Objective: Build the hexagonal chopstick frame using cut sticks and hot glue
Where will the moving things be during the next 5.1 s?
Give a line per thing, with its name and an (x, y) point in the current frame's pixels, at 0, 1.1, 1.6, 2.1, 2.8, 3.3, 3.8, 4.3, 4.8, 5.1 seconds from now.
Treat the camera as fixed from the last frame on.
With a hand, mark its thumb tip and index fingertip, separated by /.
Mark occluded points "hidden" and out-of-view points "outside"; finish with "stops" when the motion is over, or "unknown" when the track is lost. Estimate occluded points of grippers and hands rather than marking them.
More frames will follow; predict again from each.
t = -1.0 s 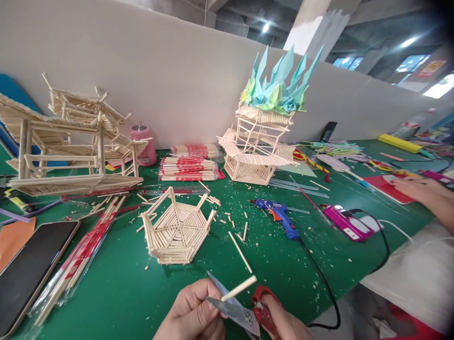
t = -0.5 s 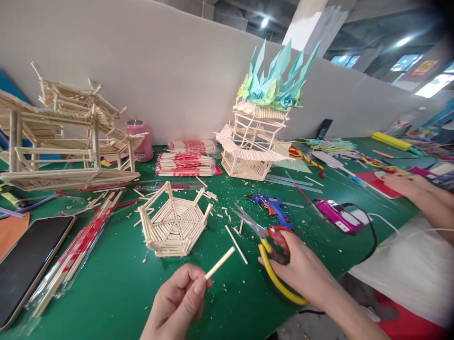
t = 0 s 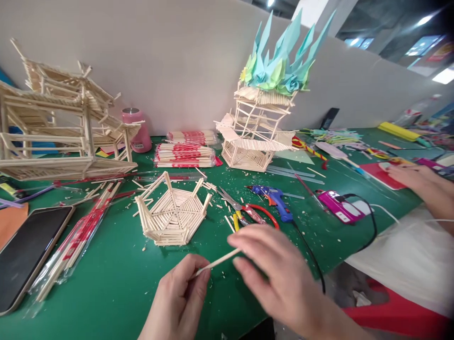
red and yellow handled scissors: (243, 213) (243, 213) (243, 213) (243, 213) (243, 213) (243, 213) (244, 219) (270, 234) (254, 290) (250, 290)
short wooden stick: (219, 262) (199, 318) (197, 331) (197, 303) (198, 263) (191, 259) (211, 254) (206, 257) (205, 261) (206, 262)
right hand: (244, 250)/(234, 236) (199, 314)/(209, 325) (199, 323)/outside (214, 314)/outside (201, 262)/(194, 270) (196, 270)/(190, 270) (257, 217)/(255, 213) (276, 227)/(266, 223) (260, 324)/(251, 260) (268, 330)/(250, 264)

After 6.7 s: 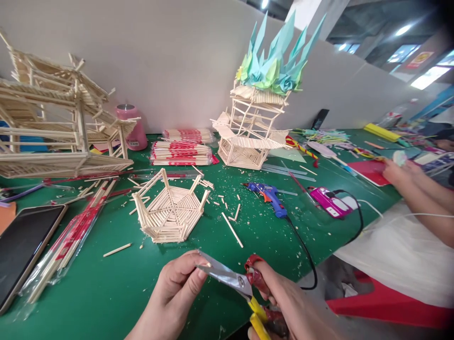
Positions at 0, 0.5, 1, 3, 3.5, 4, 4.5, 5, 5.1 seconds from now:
red and yellow handled scissors: (253, 293) (259, 274) (265, 256) (250, 282) (249, 284) (248, 287) (250, 281) (251, 289) (252, 271)
short wooden stick: (208, 265) (207, 271) (208, 264) (205, 255) (206, 255) (205, 254) (210, 263) (209, 267) (215, 275)
left hand: (208, 267)/(217, 278) (207, 275)/(219, 284) (210, 264)/(216, 273) (203, 259)/(214, 263) (203, 260)/(212, 268) (204, 257)/(213, 270) (210, 263)/(218, 274) (208, 267)/(218, 282) (210, 272)/(219, 286)

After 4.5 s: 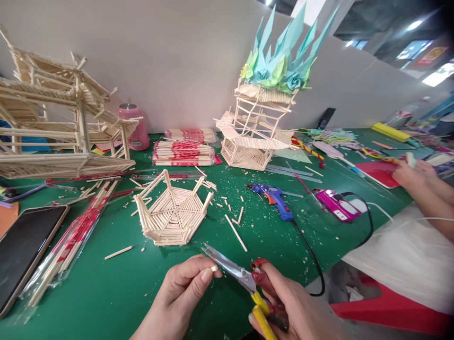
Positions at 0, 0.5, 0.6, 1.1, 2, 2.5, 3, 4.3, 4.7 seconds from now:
red and yellow handled scissors: (255, 290) (257, 298) (257, 278) (260, 227) stops
short wooden stick: (214, 269) (213, 274) (220, 282) (220, 275) (165, 262) (157, 233) (161, 227) (170, 228) (171, 228)
left hand: (213, 270)/(223, 282) (212, 275)/(222, 291) (214, 280)/(223, 294) (216, 269)/(217, 287) (175, 264)/(178, 276) (139, 241)/(141, 221) (154, 230)/(159, 224) (154, 228)/(159, 232) (153, 230)/(159, 231)
right hand: (257, 307)/(251, 284) (259, 310)/(255, 290) (262, 293)/(259, 278) (267, 235)/(270, 222) (182, 259)/(173, 260) (175, 230)/(168, 235) (176, 226)/(168, 232) (178, 230)/(170, 218) (183, 235)/(179, 227)

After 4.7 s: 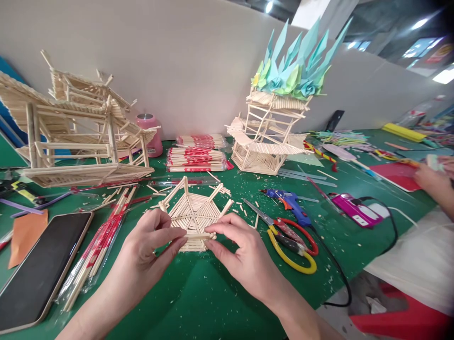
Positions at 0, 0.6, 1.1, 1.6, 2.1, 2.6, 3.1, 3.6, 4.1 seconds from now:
short wooden stick: (197, 235) (198, 236) (191, 236) (190, 235) (191, 236) (191, 236) (191, 237) (236, 217) (231, 251)
right hand: (209, 242)/(204, 234) (207, 239)/(202, 229) (204, 235)/(196, 235) (204, 235)/(196, 237) (204, 236)/(197, 237) (205, 237)/(197, 238) (204, 237)/(198, 237) (246, 222)/(240, 220) (243, 251)/(238, 253)

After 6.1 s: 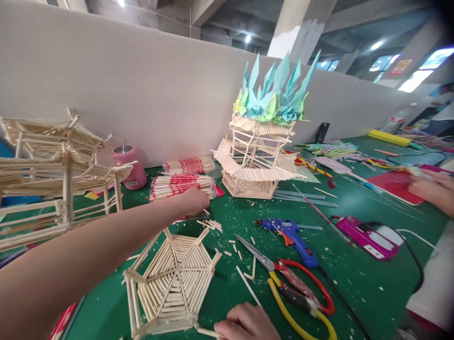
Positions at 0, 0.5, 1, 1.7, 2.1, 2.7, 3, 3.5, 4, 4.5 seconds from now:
left hand: (207, 211)/(210, 204) (206, 209)/(208, 202) (215, 175)/(215, 172) outside outside outside outside outside outside outside

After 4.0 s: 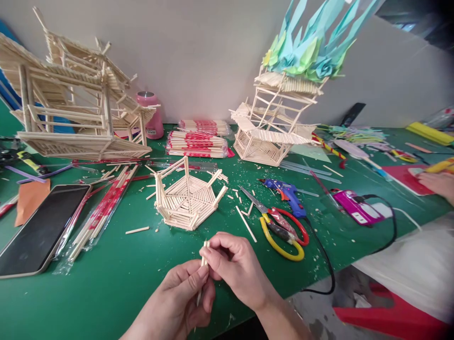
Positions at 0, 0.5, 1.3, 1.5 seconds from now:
longer wooden chopstick piece: (201, 280) (206, 271) (206, 268) (206, 267)
left hand: (212, 260)/(210, 297) (210, 265)/(220, 273) stops
right hand: (201, 247)/(212, 265) (209, 236)/(220, 254) (210, 232)/(216, 249) (211, 232)/(217, 249)

